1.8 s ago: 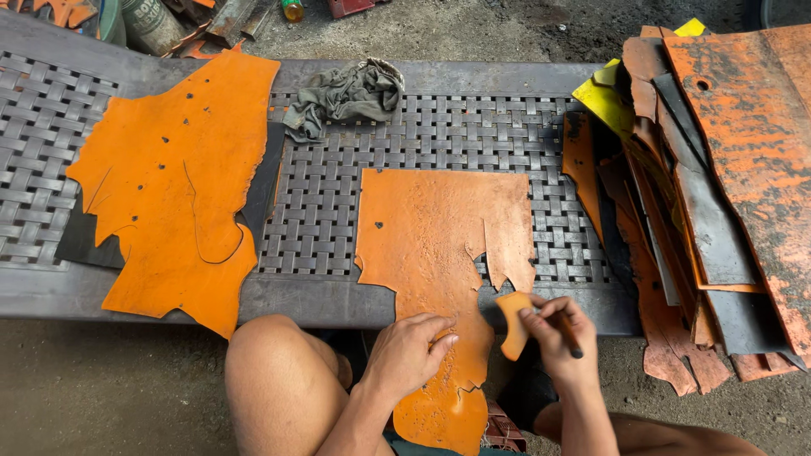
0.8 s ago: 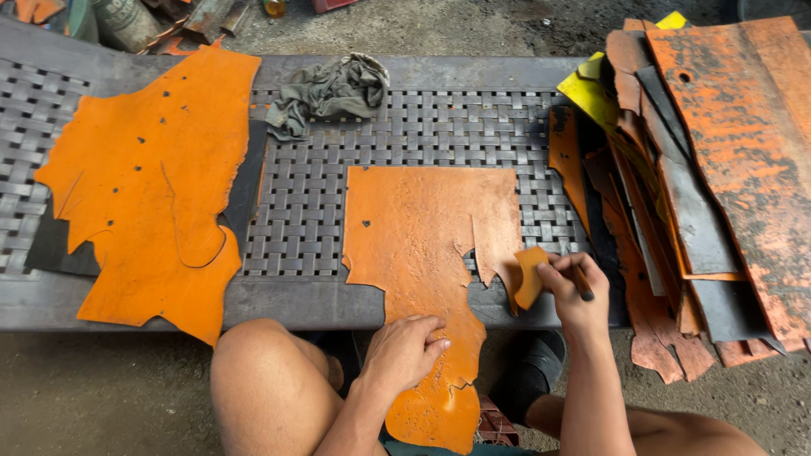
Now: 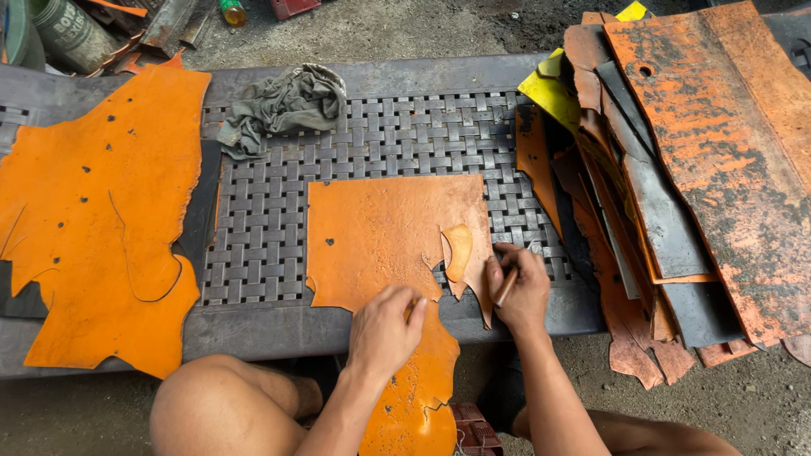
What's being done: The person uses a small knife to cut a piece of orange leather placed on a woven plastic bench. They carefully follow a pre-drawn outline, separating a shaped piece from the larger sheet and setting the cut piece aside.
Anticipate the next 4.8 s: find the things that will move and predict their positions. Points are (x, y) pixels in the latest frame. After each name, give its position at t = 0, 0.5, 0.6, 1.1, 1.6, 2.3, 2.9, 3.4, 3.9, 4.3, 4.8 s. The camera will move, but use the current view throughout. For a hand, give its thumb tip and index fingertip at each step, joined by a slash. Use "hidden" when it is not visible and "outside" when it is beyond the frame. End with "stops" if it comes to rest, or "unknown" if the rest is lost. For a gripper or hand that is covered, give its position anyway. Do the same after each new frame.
small curved orange template piece: (459, 250) (460, 253) (462, 264) (463, 253) (469, 266) (470, 257) (469, 256) (469, 258) (463, 246) (467, 255) (468, 259)
wooden-handled awl-like knife: (507, 285) (510, 280) (516, 281) (518, 281) (525, 281) (528, 282) (514, 286) (516, 285) (527, 282) (514, 283) (498, 290)
left hand: (423, 304)/(415, 299) (449, 277)/(439, 261) (439, 278)/(436, 268) (450, 279)/(445, 263) (438, 258)/(453, 252) (465, 268)/(454, 244) (449, 267)/(452, 248) (451, 263)/(449, 223) (455, 260)/(446, 251) (455, 271)/(455, 254) (457, 278)/(456, 240)
right hand: (492, 259)/(505, 266) (499, 255)/(509, 262) (501, 254)/(511, 261) (503, 252)/(512, 261) (508, 252)/(517, 260) (511, 266)/(513, 261) (482, 282)/(495, 266) (486, 282)/(498, 267) (498, 272)/(506, 263) (487, 270)/(500, 261) (478, 269)/(480, 259)

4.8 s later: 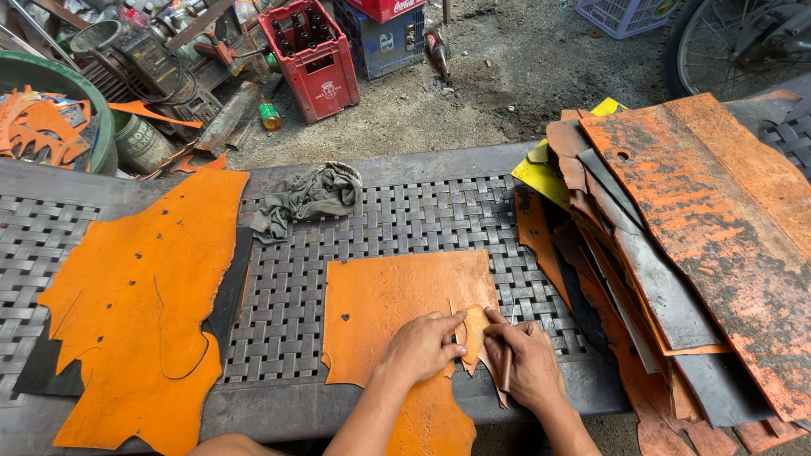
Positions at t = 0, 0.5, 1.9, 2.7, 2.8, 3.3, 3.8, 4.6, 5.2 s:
small curved orange template piece: (474, 333) (472, 326) (468, 318) (472, 316) (469, 315) (467, 310) (469, 310) (468, 311) (459, 311)
wooden-handled awl-like knife: (506, 365) (507, 356) (507, 352) (558, 298) (540, 279) (492, 256) (492, 258) (505, 272) (562, 378)
left hand: (463, 353)/(462, 314) (470, 339)/(454, 319) (470, 339)/(461, 316) (463, 338)/(464, 321) (468, 337)/(465, 326) (470, 343)/(466, 324) (473, 340)/(467, 324) (475, 340)/(466, 324) (469, 333)/(467, 338)
right hand: (484, 343)/(486, 333) (487, 334)/(486, 322) (484, 341)/(488, 328) (533, 278)/(512, 291) (511, 264)/(499, 282) (468, 253)/(469, 279) (469, 256)/(468, 280) (479, 265)/(477, 287) (529, 343)/(512, 353)

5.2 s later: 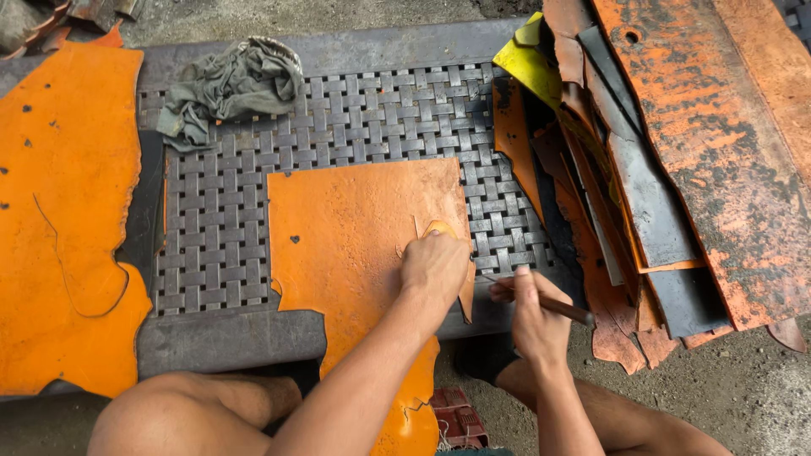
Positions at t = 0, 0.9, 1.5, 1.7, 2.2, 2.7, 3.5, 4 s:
small curved orange template piece: (440, 231) (433, 226) (444, 248) (444, 250) (444, 258) (444, 266) (441, 259) (433, 254)
wooden-handled awl-like knife: (550, 303) (512, 321) (449, 212) (429, 219) (419, 226) (425, 206) (423, 178) (583, 317)
left hand: (450, 255)/(447, 259) (457, 260)/(456, 249) (513, 249)/(494, 248) (511, 262)/(493, 259) (498, 264)/(481, 259) (481, 267)/(466, 262) (464, 268)/(449, 266) (439, 295)/(437, 302)
right hand: (518, 267)/(497, 276) (497, 282)/(495, 282) (423, 231)/(447, 235) (408, 245)/(428, 250) (406, 253)/(424, 254) (398, 228)/(412, 230) (421, 192)/(438, 193) (542, 293)/(539, 281)

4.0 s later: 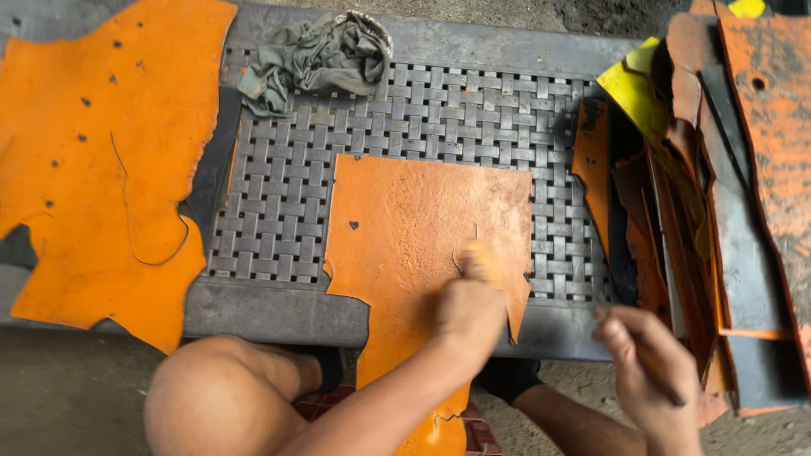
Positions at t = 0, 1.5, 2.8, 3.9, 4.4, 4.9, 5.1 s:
small curved orange template piece: (482, 263) (296, 270) (373, 342) (421, 285) (424, 277) stops
wooden-handled awl-like knife: (650, 364) (538, 437) (508, 426) (470, 356) (446, 324) (438, 324) (436, 324)
orange leather sheet with square end and narrow tail: (424, 262) (458, 239) (449, 232) (454, 232) stops
left hand: (483, 307)/(478, 313) (409, 373)/(393, 360) (340, 322)/(351, 319) (413, 308)/(402, 271) (414, 294)/(431, 267) (410, 300)/(430, 265) (408, 301)/(430, 266)
right hand: (607, 330)/(602, 315) (506, 419)/(525, 421) (474, 422)/(515, 392) (446, 341)/(462, 319) (418, 320)/(436, 289) (413, 316)/(430, 288) (412, 316)/(428, 288)

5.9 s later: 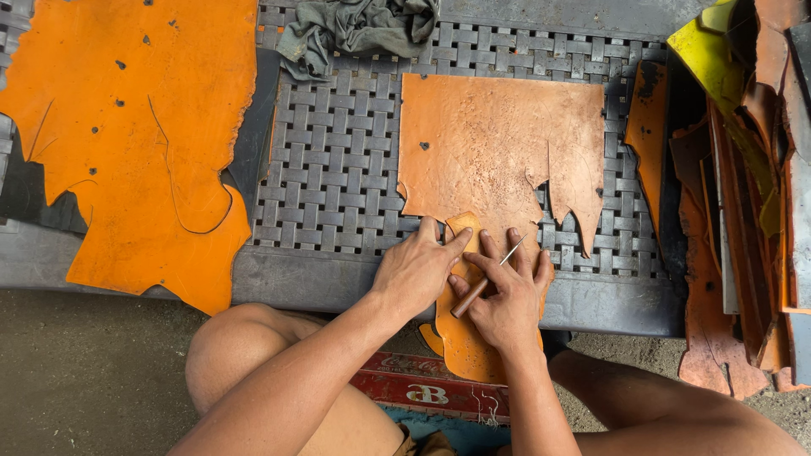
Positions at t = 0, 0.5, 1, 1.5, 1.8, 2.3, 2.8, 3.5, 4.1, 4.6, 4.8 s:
left hand: (445, 268)/(468, 230) (450, 263)/(470, 238) (452, 269)/(470, 241) (453, 259)/(470, 240) (437, 252)/(470, 239) (431, 251)/(468, 240) (441, 253)/(468, 240) (448, 271)/(468, 241) (439, 264)/(454, 236) stops

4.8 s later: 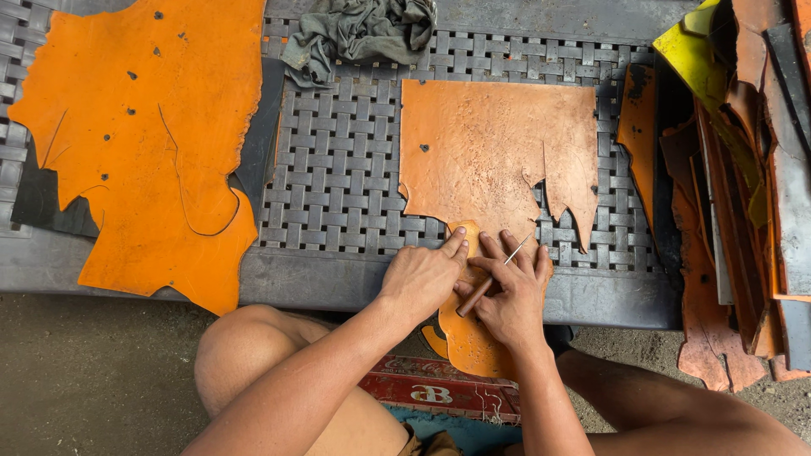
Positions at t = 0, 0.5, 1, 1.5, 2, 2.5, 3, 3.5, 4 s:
wooden-handled awl-like knife: (480, 290) (480, 288) (479, 288) (478, 289) (479, 288) (479, 288) (479, 288) (480, 288) (569, 261)
left hand: (444, 267)/(458, 240) (449, 266)/(461, 234) (451, 267)/(459, 235) (452, 267)/(459, 234) (446, 263)/(464, 236) (446, 258)/(466, 234) (457, 245)/(461, 237) stops
right hand: (455, 288)/(472, 262) (455, 281)/(473, 255) (456, 281)/(471, 255) (456, 281)/(471, 255) (456, 283)/(471, 256) (457, 281)/(470, 257) (456, 282)/(471, 260) (457, 281)/(470, 260) (565, 224)/(528, 235)

